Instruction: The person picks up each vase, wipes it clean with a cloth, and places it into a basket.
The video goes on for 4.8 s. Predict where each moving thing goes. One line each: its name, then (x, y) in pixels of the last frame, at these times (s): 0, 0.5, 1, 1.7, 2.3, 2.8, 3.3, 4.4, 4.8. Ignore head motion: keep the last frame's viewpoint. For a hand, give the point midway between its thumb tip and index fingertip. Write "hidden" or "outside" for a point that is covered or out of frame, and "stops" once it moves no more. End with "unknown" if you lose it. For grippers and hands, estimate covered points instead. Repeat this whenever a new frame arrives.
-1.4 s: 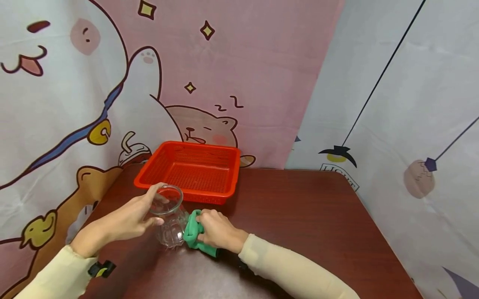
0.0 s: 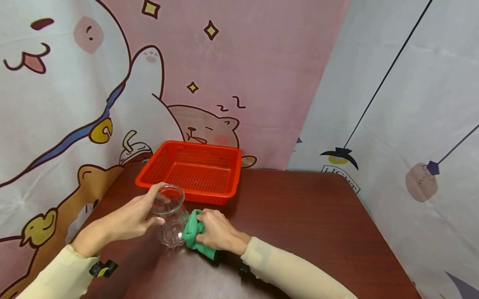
green cloth: (195, 233) (192, 227) (187, 218) (187, 214) (188, 219) (192, 225) (196, 232) stops
right hand: (205, 234) (198, 221) (191, 211) (192, 208) (191, 215) (197, 222) (202, 229) stops

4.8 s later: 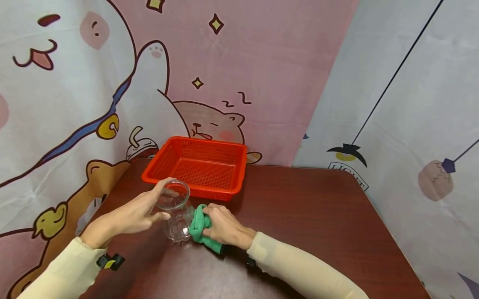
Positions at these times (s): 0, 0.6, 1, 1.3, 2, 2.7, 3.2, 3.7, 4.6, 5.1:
green cloth: (201, 228) (196, 220) (194, 214) (195, 211) (194, 212) (194, 218) (197, 223) (200, 227) stops
right hand: (208, 226) (202, 214) (197, 208) (199, 204) (196, 206) (196, 213) (202, 220) (207, 226) stops

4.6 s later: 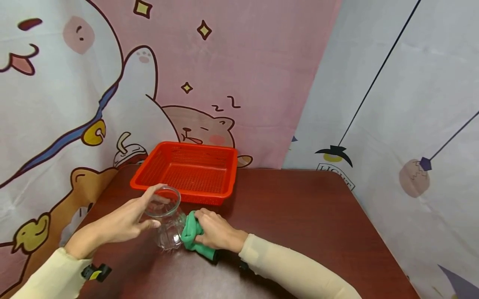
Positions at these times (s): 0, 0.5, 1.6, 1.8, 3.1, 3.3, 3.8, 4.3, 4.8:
green cloth: (193, 234) (193, 234) (186, 225) (184, 223) (187, 214) (187, 215) (186, 216) (186, 223) (189, 227)
right hand: (199, 230) (198, 230) (191, 219) (190, 216) (191, 206) (190, 208) (190, 211) (190, 220) (196, 225)

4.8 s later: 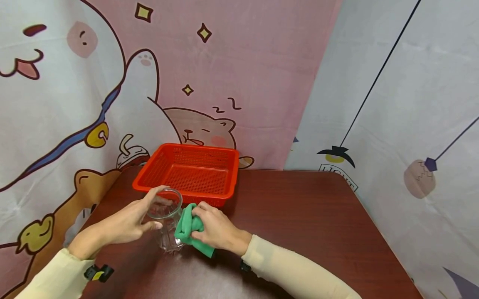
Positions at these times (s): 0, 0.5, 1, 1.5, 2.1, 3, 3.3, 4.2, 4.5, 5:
green cloth: (190, 228) (195, 235) (196, 236) (195, 236) (189, 226) (188, 216) (186, 215) (185, 218) (185, 224) (191, 231)
right hand: (196, 226) (202, 233) (202, 234) (201, 232) (194, 221) (193, 209) (191, 207) (188, 214) (187, 221) (197, 230)

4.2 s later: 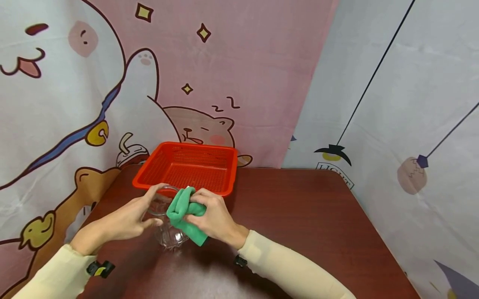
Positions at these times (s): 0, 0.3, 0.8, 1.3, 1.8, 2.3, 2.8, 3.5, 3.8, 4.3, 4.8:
green cloth: (186, 214) (186, 220) (191, 227) (195, 232) (195, 233) (194, 232) (190, 226) (187, 218) (188, 212) stops
right hand: (189, 210) (188, 217) (197, 227) (202, 233) (203, 231) (202, 231) (198, 221) (190, 211) (191, 204) stops

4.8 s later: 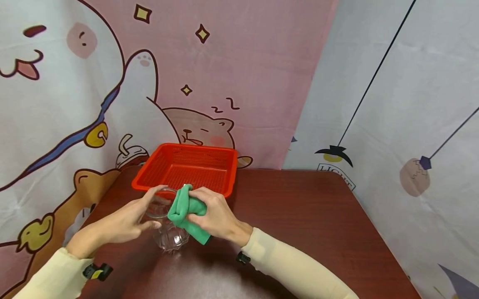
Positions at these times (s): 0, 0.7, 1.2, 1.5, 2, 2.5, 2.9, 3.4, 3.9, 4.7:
green cloth: (187, 212) (191, 213) (197, 208) (197, 208) (198, 209) (191, 216) (190, 217) (190, 221) (193, 228) (198, 234)
right hand: (191, 205) (196, 207) (201, 201) (201, 201) (201, 203) (193, 210) (189, 212) (190, 218) (197, 227) (201, 233)

